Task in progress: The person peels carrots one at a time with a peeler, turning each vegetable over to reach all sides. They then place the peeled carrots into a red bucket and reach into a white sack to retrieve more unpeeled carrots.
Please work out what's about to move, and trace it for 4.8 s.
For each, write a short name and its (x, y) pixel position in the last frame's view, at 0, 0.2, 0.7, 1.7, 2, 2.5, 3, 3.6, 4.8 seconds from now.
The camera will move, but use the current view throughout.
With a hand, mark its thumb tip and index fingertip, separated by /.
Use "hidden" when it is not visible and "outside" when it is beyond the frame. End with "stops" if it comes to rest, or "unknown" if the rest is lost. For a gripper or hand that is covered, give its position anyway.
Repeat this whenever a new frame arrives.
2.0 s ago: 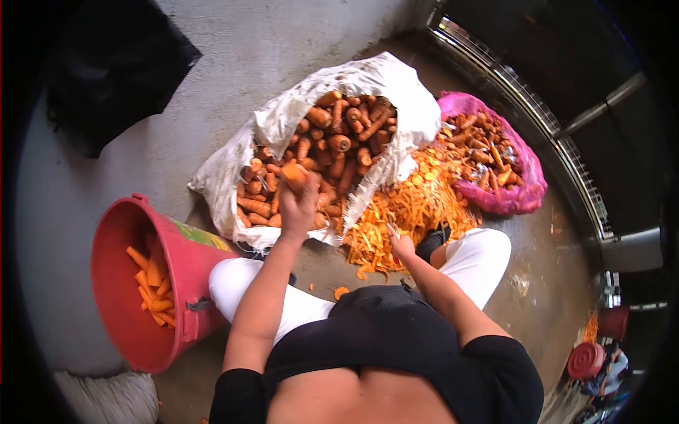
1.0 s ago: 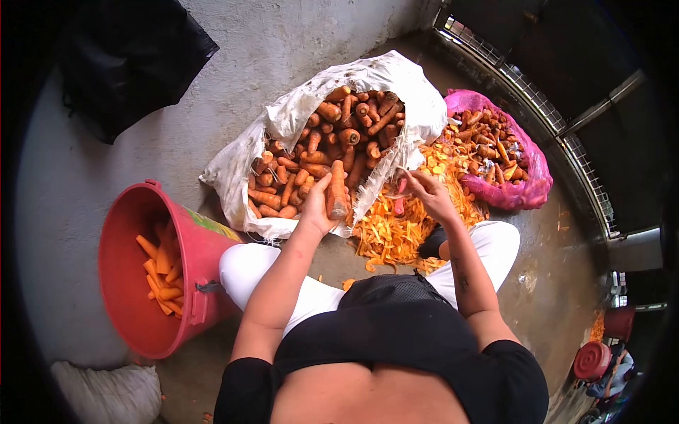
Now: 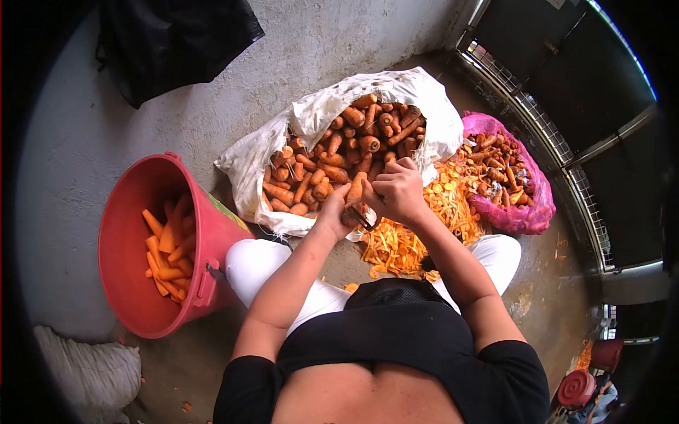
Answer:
large carrot: (355, 197) (358, 197) (369, 216) (372, 216) (373, 208) (367, 197) (371, 211) (370, 201) (371, 198)
Y-shaped peeler: (368, 215) (369, 218) (379, 186) (377, 201) (418, 171) (376, 212) (400, 171) (377, 219) (377, 219)
left hand: (351, 182)/(363, 184) (353, 184)/(362, 187) (365, 196)/(378, 205) (372, 193)/(381, 198) (370, 190)/(381, 199) (364, 185)/(374, 190) (369, 192)/(380, 199) (366, 188)/(377, 191) (372, 184)/(380, 188)
right hand: (368, 182)/(382, 196) (369, 184)/(386, 199) (390, 160)/(399, 178) (388, 180)/(395, 198) (432, 156)/(439, 174) (379, 181)/(391, 195) (413, 151)/(421, 169) (382, 188)/(394, 204) (383, 189)/(392, 205)

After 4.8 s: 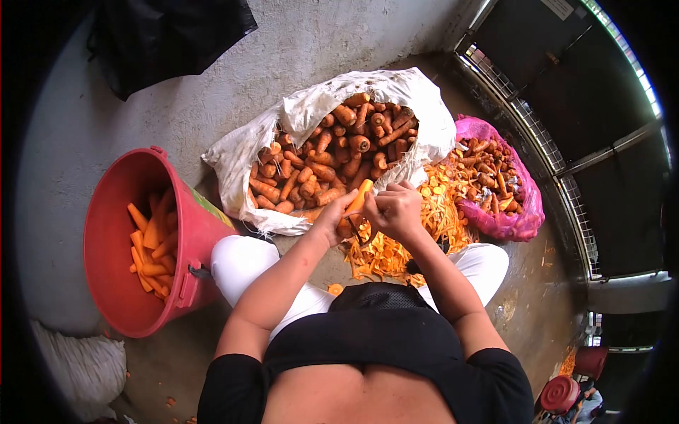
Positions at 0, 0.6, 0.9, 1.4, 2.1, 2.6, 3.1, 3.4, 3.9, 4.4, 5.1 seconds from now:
large carrot: (356, 204) (356, 210) (355, 204) (356, 218) (361, 206) (360, 206) (359, 206) (360, 204) (365, 217) (363, 204) (359, 207)
Y-shaped peeler: (362, 226) (408, 171) (371, 219) (373, 189) (363, 229) (360, 220) (394, 198) (359, 226) (419, 177) (361, 224) (413, 181)
left hand: (359, 189)/(367, 193) (356, 192)/(368, 197) (351, 189)/(365, 194) (356, 197)/(369, 206) (357, 193)/(368, 198) (357, 187)/(369, 197) (360, 188)/(374, 196) (358, 190)/(370, 195) (363, 201)/(380, 208) (360, 188)/(373, 196) (355, 191)/(371, 198)
right hand: (369, 196)/(378, 212) (424, 150)/(428, 168) (378, 189)/(387, 210) (387, 167)/(396, 189) (368, 200)/(379, 216) (369, 182)/(379, 199) (410, 174)/(406, 194) (368, 196)/(380, 213) (434, 161)/(440, 182) (375, 191)/(384, 210) (431, 161)/(431, 189)

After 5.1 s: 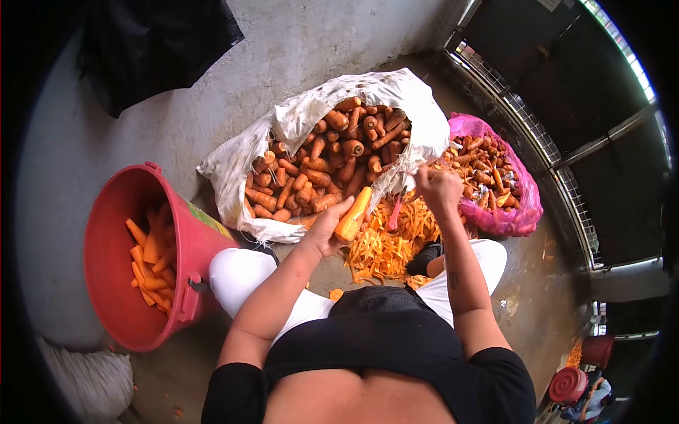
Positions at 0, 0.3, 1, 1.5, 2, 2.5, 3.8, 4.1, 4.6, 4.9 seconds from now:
large carrot: (354, 214) (353, 215) (353, 215) (354, 214) (364, 226) (357, 215) (361, 217) (365, 224) (360, 213) (358, 226)
Y-shaped peeler: (407, 184) (354, 229) (407, 185) (358, 230) (396, 184) (371, 224) (357, 232) (411, 182) (361, 234) (358, 225)
left hand: (349, 198)/(365, 204) (350, 199)/(362, 204) (348, 198)/(367, 205) (348, 197)/(360, 203) (363, 207)/(377, 213) (351, 199)/(367, 206) (356, 201)/(366, 203) (360, 201)/(374, 214) (357, 199)/(367, 204) (360, 198)/(371, 203)
right hand: (424, 164)/(426, 191) (363, 198)/(371, 212) (424, 166)/(425, 191) (365, 197)/(376, 213) (411, 163)/(414, 182) (378, 195)/(383, 212) (366, 203)/(375, 217) (424, 164)/(428, 182) (368, 204)/(377, 219) (371, 193)/(379, 211)

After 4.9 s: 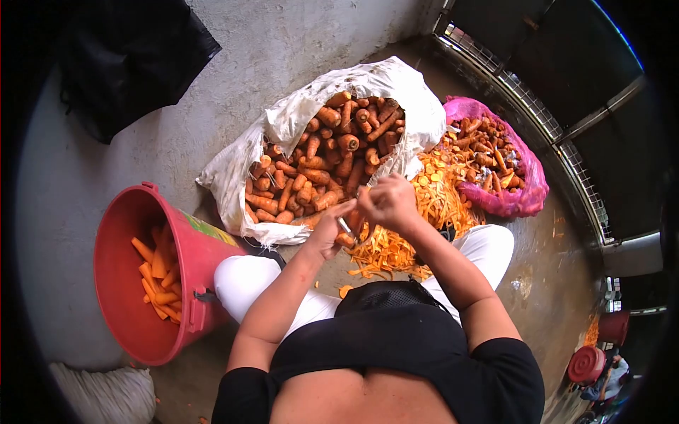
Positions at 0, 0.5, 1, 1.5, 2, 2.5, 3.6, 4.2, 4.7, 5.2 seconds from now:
large carrot: (352, 224) (355, 215) (355, 221) (356, 212) (346, 207) (361, 221) (345, 189) (350, 170) (391, 191) (369, 179)
Y-shaped peeler: (352, 223) (374, 198) (380, 185) (393, 178) (367, 217) (414, 159) (395, 198) (407, 202) (413, 176) (420, 193)
red-handled knife: (397, 204) (397, 204) (397, 204) (397, 204) (397, 204) (397, 204) (397, 204) (404, 204) (387, 188) (395, 194)
left hand: (352, 195)/(364, 199) (349, 197)/(364, 203) (350, 204)/(364, 213) (353, 196)/(371, 205) (340, 191)/(359, 194) (357, 204)/(375, 209) (340, 176)/(346, 187) (346, 169)/(337, 169) (378, 191)/(374, 186) (368, 187)/(362, 178)
right hand: (363, 190)/(373, 207) (387, 173)/(392, 197) (395, 160)/(400, 183) (410, 155)/(409, 176) (374, 187)/(380, 203) (427, 144)/(432, 163) (398, 201)/(407, 199) (404, 203)/(406, 204) (407, 173)/(393, 173) (420, 198)/(413, 184)

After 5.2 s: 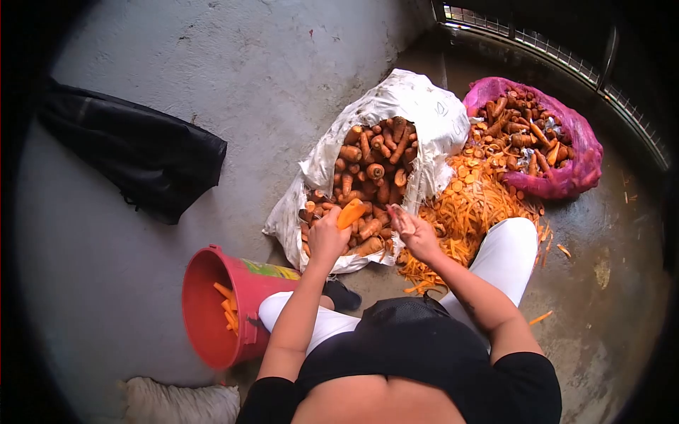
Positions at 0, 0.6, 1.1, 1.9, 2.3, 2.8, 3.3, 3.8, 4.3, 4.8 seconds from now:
large carrot: (347, 216) (357, 219) (355, 222) (358, 224) (364, 226) (355, 229) (363, 233) (355, 239) (356, 246) (362, 241)
Y-shaped peeler: (397, 216) (397, 233) (392, 234) (395, 233) (402, 231) (410, 231) (391, 249) (443, 207) (428, 204) (447, 177)
red-handled knife: (395, 217) (391, 228) (385, 227) (394, 229) (401, 228) (414, 238) (396, 251) (451, 226) (452, 224) (453, 220)
left hand: (348, 223)/(340, 217) (357, 224)/(350, 219) (348, 229)/(347, 223) (364, 232)/(361, 225) (378, 243)/(376, 236) (368, 238)/(352, 223) (372, 247)/(372, 230) (365, 247)/(351, 231) (357, 233)/(359, 234) (363, 232)/(361, 225)
right hand: (394, 222)/(390, 209) (392, 235)/(389, 231) (388, 240)/(387, 240) (390, 239)/(388, 232) (407, 237)/(408, 235) (405, 231)/(411, 228) (390, 246)/(401, 243) (445, 198)/(451, 190) (428, 212)/(434, 218) (449, 187)/(457, 186)

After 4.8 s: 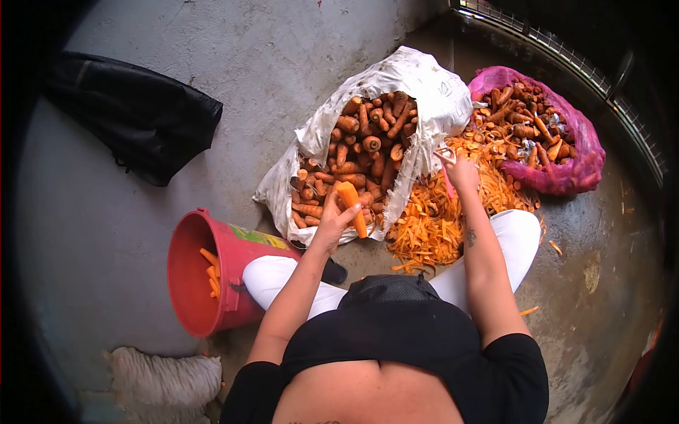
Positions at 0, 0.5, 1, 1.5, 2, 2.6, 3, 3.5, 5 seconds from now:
large carrot: (352, 208) (356, 216) (367, 208) (376, 212) (376, 217) (381, 223) (380, 222) (389, 226) (377, 231)
Y-shaped peeler: (445, 155) (411, 174) (402, 187) (397, 191) (394, 214) (396, 209) (387, 226) (422, 177) (387, 236)
left hand: (354, 198)/(352, 191) (344, 195)/(364, 196) (344, 188)/(364, 195) (369, 203)/(384, 205) (370, 208)/(383, 208) (376, 211)/(390, 218) (373, 210)/(389, 214) (382, 218)/(397, 224) (371, 218)/(384, 225)
right hand: (446, 164)/(454, 165) (414, 178)/(416, 179) (389, 193)/(398, 177) (393, 208)/(398, 180) (396, 196)/(397, 203) (399, 188)/(410, 203) (392, 200)/(401, 208) (429, 160)/(439, 182) (385, 210)/(394, 217)

